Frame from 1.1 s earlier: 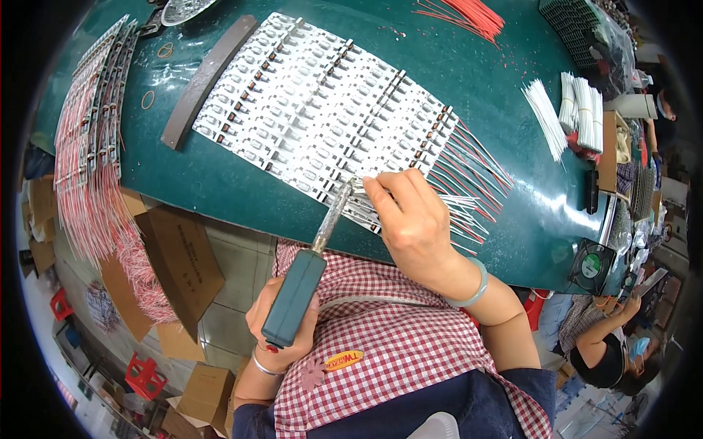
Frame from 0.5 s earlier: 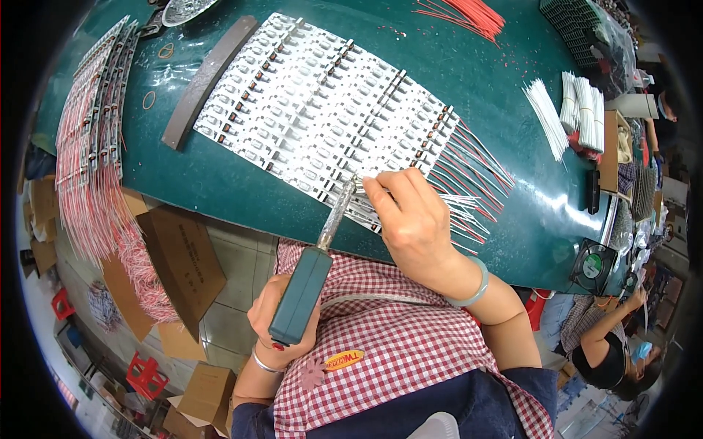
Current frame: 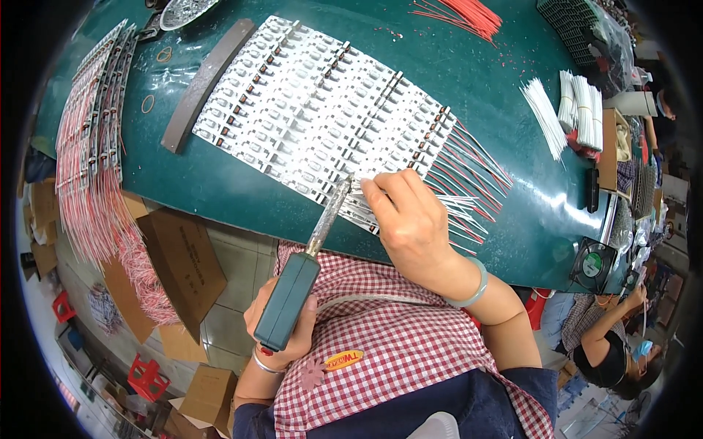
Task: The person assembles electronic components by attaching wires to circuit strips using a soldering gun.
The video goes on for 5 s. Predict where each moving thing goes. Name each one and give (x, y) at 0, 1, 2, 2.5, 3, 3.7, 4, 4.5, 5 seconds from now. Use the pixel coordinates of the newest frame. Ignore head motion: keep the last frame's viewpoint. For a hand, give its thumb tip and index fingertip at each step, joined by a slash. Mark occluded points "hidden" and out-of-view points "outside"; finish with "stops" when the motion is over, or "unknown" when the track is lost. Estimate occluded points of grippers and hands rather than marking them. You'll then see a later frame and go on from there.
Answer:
dark green soldering gun: (297, 280) (306, 270) (286, 238) (285, 241) (304, 247) (310, 248) (306, 250) (302, 250) (313, 241)
small bunch of white wires: (450, 204) (456, 199) (431, 183) (455, 172) (451, 171) (453, 172) (454, 172) (464, 163) (462, 164)
left hand: (309, 300)/(299, 288) (313, 293)/(307, 279) (301, 263)/(286, 242) (306, 272)/(289, 247) (317, 273)/(306, 258) (318, 273)/(309, 257) (316, 276)/(308, 263) (315, 275)/(306, 260) (321, 268)/(314, 252)
right hand: (379, 210)/(371, 182) (384, 202)/(377, 170) (374, 188)/(357, 162) (390, 175)/(375, 153) (389, 179)/(381, 151) (387, 183)/(379, 153) (387, 184)/(380, 152) (396, 177)/(390, 146) (395, 173)/(389, 144)

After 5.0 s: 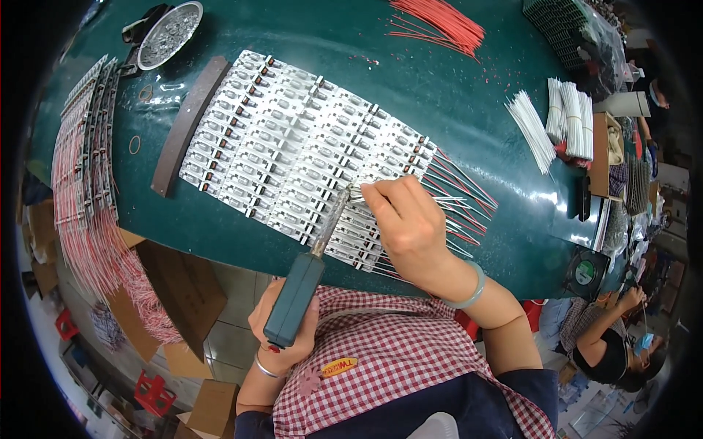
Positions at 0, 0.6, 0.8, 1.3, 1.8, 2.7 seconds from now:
small bunch of white wires: (446, 202) (447, 205) (448, 202) (451, 195) (451, 196) (461, 194)
right hand: (378, 213)/(371, 186) (379, 212)/(373, 184) (380, 212)/(373, 184) (383, 204)/(376, 174) (382, 204)/(376, 175) (394, 197)/(382, 167)

